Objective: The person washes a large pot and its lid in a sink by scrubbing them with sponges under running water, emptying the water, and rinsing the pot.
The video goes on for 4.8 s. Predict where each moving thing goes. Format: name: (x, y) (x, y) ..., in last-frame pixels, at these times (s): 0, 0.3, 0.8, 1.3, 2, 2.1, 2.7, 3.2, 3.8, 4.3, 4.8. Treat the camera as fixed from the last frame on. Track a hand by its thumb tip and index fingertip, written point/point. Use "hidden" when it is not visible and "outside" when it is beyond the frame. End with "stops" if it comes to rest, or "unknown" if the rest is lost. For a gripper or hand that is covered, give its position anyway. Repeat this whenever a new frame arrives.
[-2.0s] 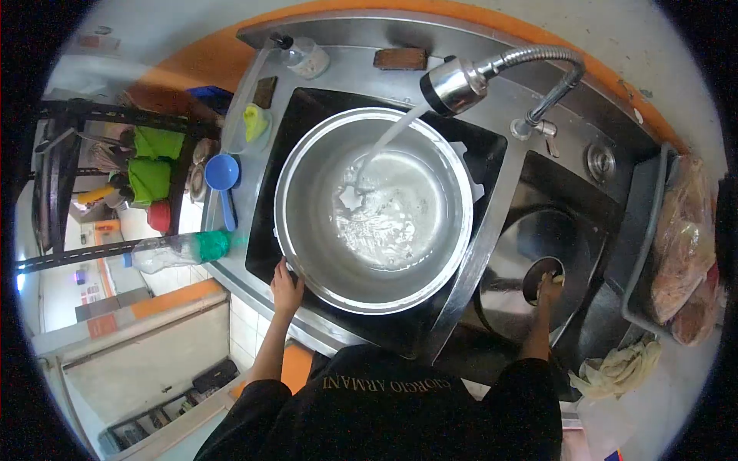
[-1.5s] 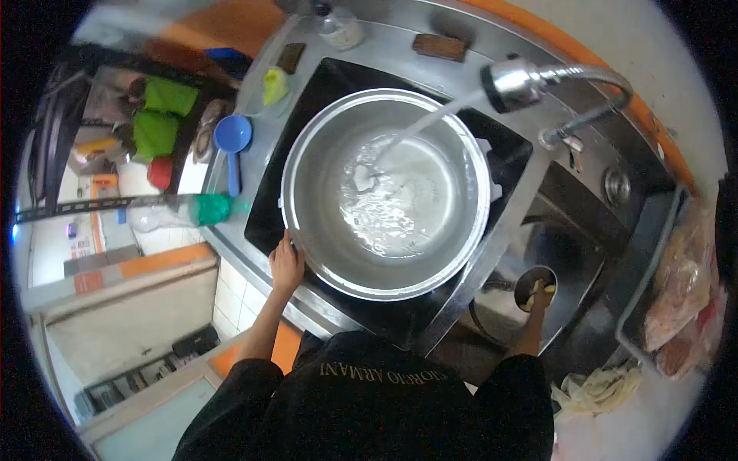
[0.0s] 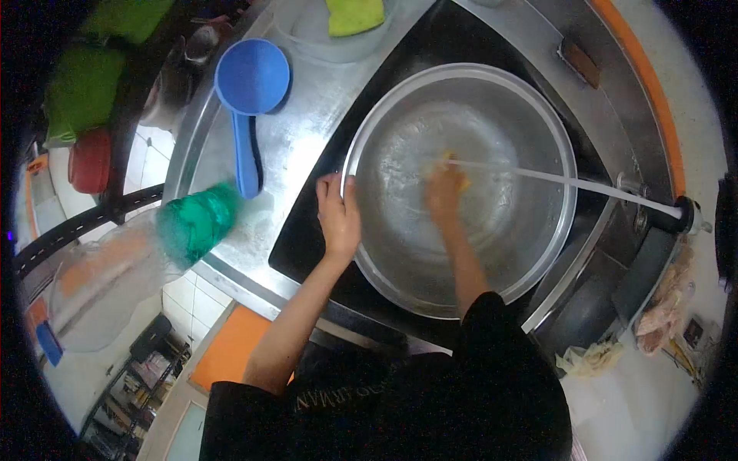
yellow sponge: (452, 172) (453, 172) (475, 158) (385, 207) (429, 113) (392, 136) (423, 138) (409, 171) (519, 145) (376, 160) (419, 103)
right hand: (432, 180)/(443, 162) (437, 190)/(439, 170) (468, 166)/(478, 153) (391, 212)/(387, 202) (427, 128)/(431, 119) (399, 148)/(400, 135) (434, 150)/(434, 137) (415, 171)/(417, 160) (539, 127)/(531, 116) (371, 151)/(382, 141) (440, 101)/(429, 89)

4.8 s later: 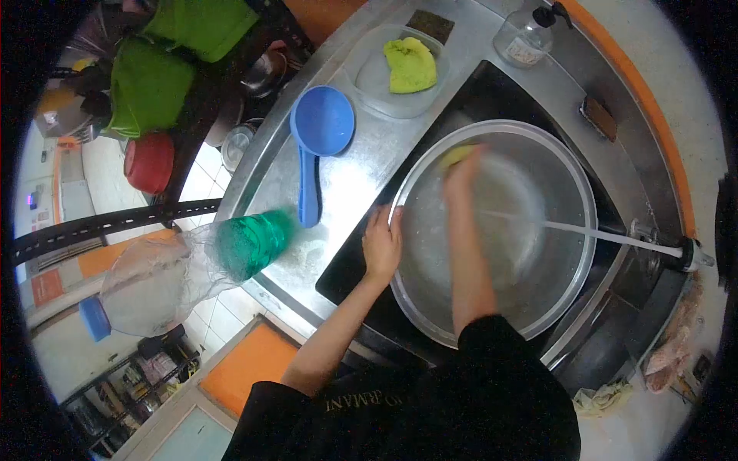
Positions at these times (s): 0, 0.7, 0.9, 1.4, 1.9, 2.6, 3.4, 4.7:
yellow sponge: (458, 156) (557, 149) (556, 274) (533, 301) (444, 290) (592, 231) (497, 288) (507, 338)
right hand: (476, 155)/(467, 142) (551, 188)/(541, 172) (529, 280)/(530, 270) (536, 294)/(539, 288) (453, 279)/(451, 278) (629, 219)/(615, 212) (479, 291)/(483, 278) (509, 338)/(508, 330)

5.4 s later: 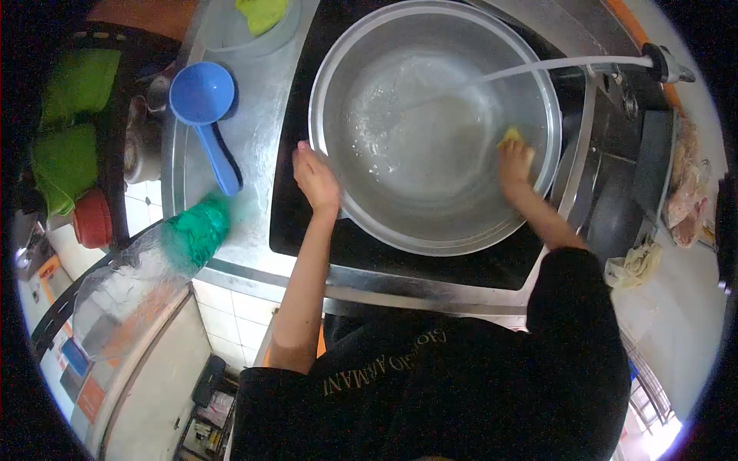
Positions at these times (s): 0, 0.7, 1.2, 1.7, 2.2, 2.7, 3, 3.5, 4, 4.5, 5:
yellow sponge: (511, 142) (487, 112) (497, 77) (545, 81) (368, 20) (450, 3) (443, 6) (449, 9) (473, 42) (427, 44) (399, 54)
right hand: (493, 162)/(497, 147) (492, 115)/(491, 109) (518, 49)/(498, 48) (531, 62)/(535, 65) (354, 28)/(387, 5) (425, 1)/(463, 5) (429, 23)/(443, 2) (431, 11)/(467, 11) (479, 37)/(498, 40) (417, 55)/(430, 44) (415, 55)/(424, 48)

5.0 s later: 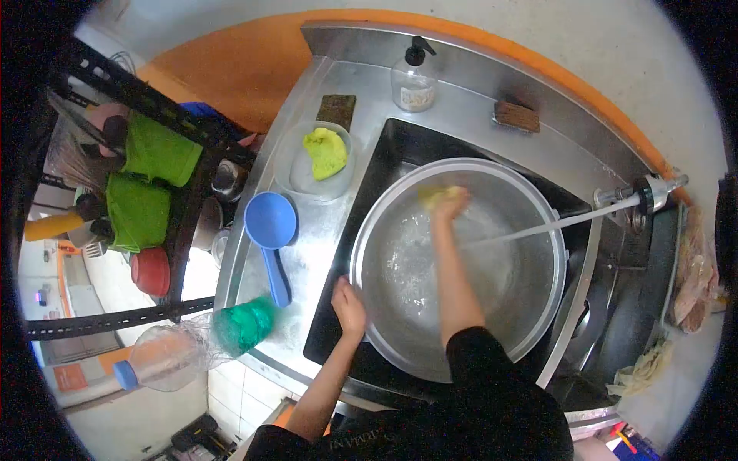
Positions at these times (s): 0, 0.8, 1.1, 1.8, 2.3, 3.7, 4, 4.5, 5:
yellow sponge: (435, 198) (461, 248) (438, 262) (388, 290) (382, 351) (506, 335) (439, 350) (419, 345) (434, 356)
left hand: (343, 281)/(349, 280) (342, 282)/(350, 282) (341, 282)/(348, 279) (337, 278)/(353, 287) (321, 282)/(354, 274) (386, 275)/(384, 258) (360, 284)/(371, 263) (356, 287)/(364, 267) (356, 280)/(363, 268)
right hand: (448, 200)/(456, 194) (463, 239)/(464, 229) (451, 208)/(452, 223) (387, 278)/(394, 260) (389, 352)/(386, 339) (491, 341)/(495, 328) (446, 346)/(444, 338) (419, 347)/(421, 334) (438, 360)/(435, 347)

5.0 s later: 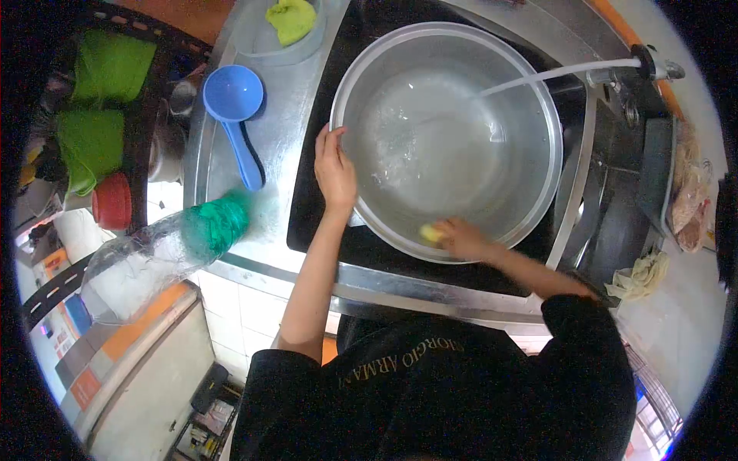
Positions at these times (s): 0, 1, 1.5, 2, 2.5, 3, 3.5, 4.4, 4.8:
yellow sponge: (434, 234) (532, 163) (396, 113) (459, 206) (439, 106) (457, 92) (391, 87) (347, 135) (426, 191)
left hand: (337, 145)/(343, 130) (336, 148)/(343, 130) (336, 146)/(343, 131) (335, 150)/(340, 132) (334, 139)/(336, 120) (328, 139)/(326, 128) stops
right hand: (440, 238)/(433, 224) (501, 153)/(511, 148) (405, 124)/(400, 115) (456, 212)/(456, 201) (453, 93)/(430, 91) (460, 63)/(455, 77) (384, 98)/(385, 85) (341, 155)/(353, 131) (431, 210)/(425, 198)

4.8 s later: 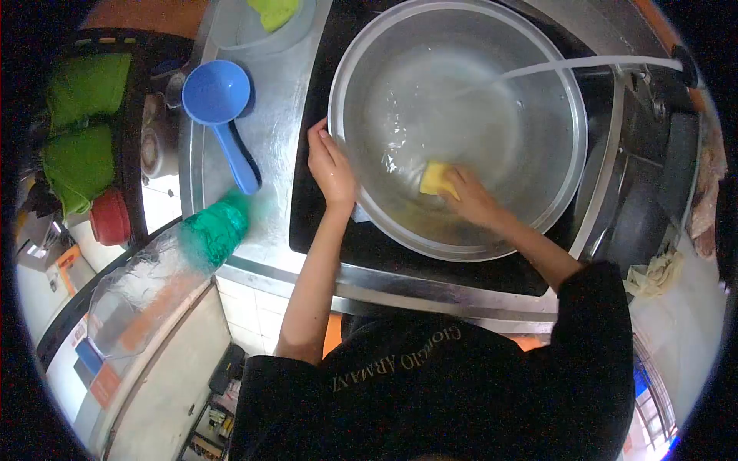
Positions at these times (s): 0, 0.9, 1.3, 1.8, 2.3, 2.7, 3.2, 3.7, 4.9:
yellow sponge: (439, 180) (463, 59) (520, 73) (536, 64) (372, 222) (568, 206) (459, 265) (528, 56) (526, 40)
right hand: (444, 201)/(438, 187) (513, 48)/(458, 49) (559, 71)/(510, 45) (551, 43)/(530, 40) (367, 222)/(369, 189) (561, 208)/(558, 187) (469, 265)/(467, 254) (546, 58)/(538, 32) (539, 34)/(530, 32)

